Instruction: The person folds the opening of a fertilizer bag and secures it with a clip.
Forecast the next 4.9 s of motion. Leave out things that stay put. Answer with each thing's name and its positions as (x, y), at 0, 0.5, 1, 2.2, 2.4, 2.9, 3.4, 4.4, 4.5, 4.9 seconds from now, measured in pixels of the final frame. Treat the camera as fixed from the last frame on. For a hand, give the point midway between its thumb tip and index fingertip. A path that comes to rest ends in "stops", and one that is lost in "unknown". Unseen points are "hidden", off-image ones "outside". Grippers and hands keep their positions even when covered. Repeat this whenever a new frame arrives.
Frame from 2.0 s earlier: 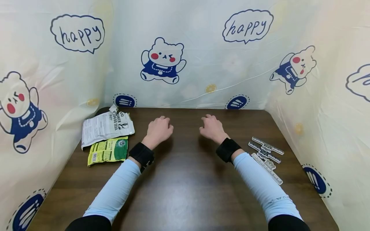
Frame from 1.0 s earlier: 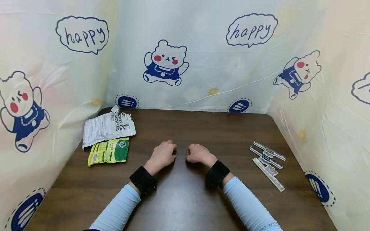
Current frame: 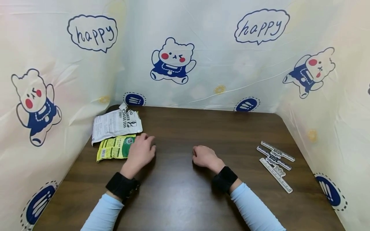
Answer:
green and yellow fertilizer bag: (116, 148) (116, 148) (118, 147) (130, 150) (134, 150) (152, 148) (161, 149) (176, 151) (178, 151) (183, 153)
left hand: (148, 142) (117, 143) (120, 149) (126, 151) (130, 150) (149, 150) (149, 149) (166, 152) (169, 152) (175, 153)
right hand: (189, 158) (190, 158) (190, 158) (186, 166) (186, 165) (186, 165) (186, 165) (192, 158) (192, 157) (195, 150)

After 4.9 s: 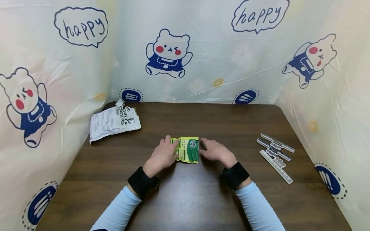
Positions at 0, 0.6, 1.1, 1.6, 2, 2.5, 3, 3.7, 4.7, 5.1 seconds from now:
green and yellow fertilizer bag: (182, 149) (186, 150) (188, 151) (188, 151) (185, 148) (186, 146) (187, 143) stops
left hand: (174, 150) (178, 148) (178, 148) (187, 155) (190, 158) (182, 152) (180, 142) (178, 135) (181, 131) (180, 130)
right hand: (194, 146) (195, 145) (197, 150) (196, 146) (193, 145) (191, 143) (191, 139) stops

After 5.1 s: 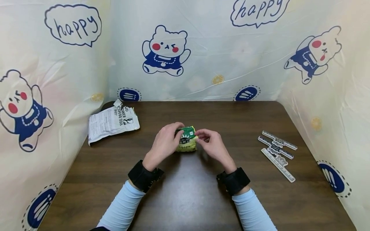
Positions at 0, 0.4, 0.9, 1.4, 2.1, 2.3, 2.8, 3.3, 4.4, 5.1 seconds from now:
left hand: (179, 130) (182, 137) (181, 138) (182, 137) (180, 137) (180, 137) (177, 138) (175, 137) (170, 138) (168, 138)

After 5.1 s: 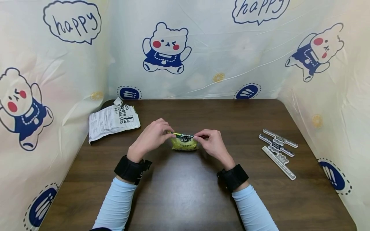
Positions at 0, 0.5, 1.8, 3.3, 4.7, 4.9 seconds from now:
left hand: (169, 136) (170, 137) (177, 137) (182, 137) (169, 134) (169, 135)

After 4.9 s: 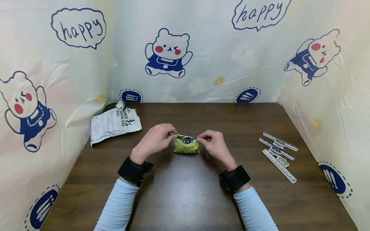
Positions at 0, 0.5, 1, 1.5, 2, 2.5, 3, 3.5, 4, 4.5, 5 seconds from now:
white bag clip: (280, 142) (280, 142) (280, 142) (280, 142) (280, 142) (280, 142) (280, 142) (278, 141) (279, 140) (262, 130) (240, 132)
left hand: (171, 137) (181, 140) stops
right hand: (192, 140) (191, 140) (183, 139) (186, 139) (188, 139) (223, 133) (269, 141) (273, 143) (276, 139) (262, 127) (235, 130)

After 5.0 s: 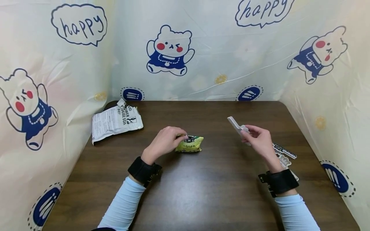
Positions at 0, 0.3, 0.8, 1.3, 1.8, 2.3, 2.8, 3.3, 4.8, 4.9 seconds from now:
white bag clip: (243, 131) (228, 133) (219, 135) (215, 139) (213, 139) (212, 140) (210, 139) (210, 139) (206, 138) (207, 139)
right hand: (237, 129) (224, 133) (214, 136) (211, 139) (209, 139) (207, 140) (205, 140) (205, 141) (201, 140) (201, 140)

